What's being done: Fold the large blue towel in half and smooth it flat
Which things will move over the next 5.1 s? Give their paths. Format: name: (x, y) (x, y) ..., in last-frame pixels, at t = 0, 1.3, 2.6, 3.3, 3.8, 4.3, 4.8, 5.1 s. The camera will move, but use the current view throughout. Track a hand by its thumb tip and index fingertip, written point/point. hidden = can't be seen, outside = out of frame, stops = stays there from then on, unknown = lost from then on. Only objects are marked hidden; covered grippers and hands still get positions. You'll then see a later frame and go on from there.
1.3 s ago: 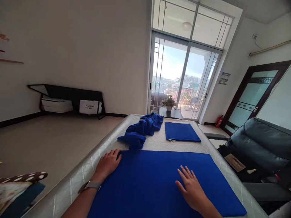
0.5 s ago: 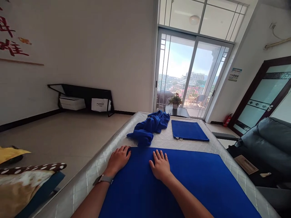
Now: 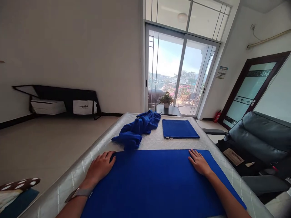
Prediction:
right hand: (188, 158)/(188, 151) (122, 184)/(125, 168) (204, 157)/(204, 152) (158, 165)/(157, 156) (150, 162)/(152, 153) (200, 156)/(201, 151) (205, 156)/(206, 151) (188, 159)/(186, 153)

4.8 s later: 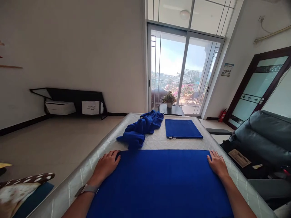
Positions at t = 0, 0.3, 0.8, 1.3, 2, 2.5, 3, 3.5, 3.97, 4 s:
right hand: (209, 156)/(210, 151) (191, 159)/(189, 153) (126, 171)/(133, 158) (167, 160)/(169, 151) (205, 155)/(209, 150) (158, 167)/(160, 158) (129, 176)/(137, 162) (191, 160)/(193, 153) (209, 158)/(210, 152) (209, 158)/(210, 152)

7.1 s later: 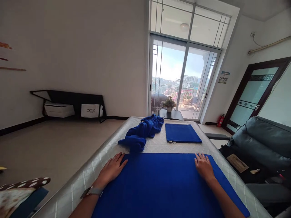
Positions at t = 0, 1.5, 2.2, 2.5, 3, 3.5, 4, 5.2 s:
right hand: (196, 160)/(195, 154) (203, 160)/(203, 154) (202, 154)/(200, 149) (155, 169)/(156, 158) (135, 174)/(141, 161) (190, 162)/(190, 155) (205, 160)/(204, 155) (155, 163)/(157, 155)

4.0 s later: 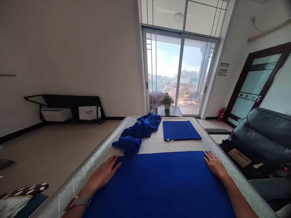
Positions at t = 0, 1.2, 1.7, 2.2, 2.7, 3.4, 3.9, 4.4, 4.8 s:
right hand: (205, 158)/(204, 153) (149, 166)/(153, 155) (196, 159)/(196, 153) (209, 158)/(210, 153) (132, 190)/(139, 173) (139, 193)/(147, 175) (197, 184)/(200, 171) (223, 180)/(223, 172) (169, 171)/(170, 161)

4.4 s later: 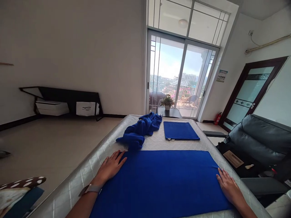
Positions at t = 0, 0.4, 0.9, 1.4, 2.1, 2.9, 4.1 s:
right hand: (218, 177)/(218, 170) (171, 166)/(172, 158) (132, 165)/(136, 155) (180, 159)/(180, 152) (204, 157)/(204, 152) (178, 158)/(177, 151) (200, 157)/(200, 152)

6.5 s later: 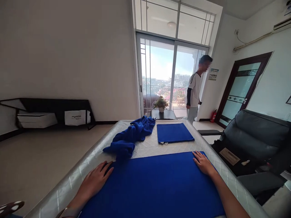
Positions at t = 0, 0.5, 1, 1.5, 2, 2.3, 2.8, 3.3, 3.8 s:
right hand: (193, 159)/(192, 153) (198, 158)/(197, 153) (193, 160)/(189, 153) (148, 171)/(150, 160) (191, 159)/(191, 154) (198, 158)/(198, 153) (199, 158)/(198, 153) (199, 158)/(199, 152) (179, 164)/(178, 157)

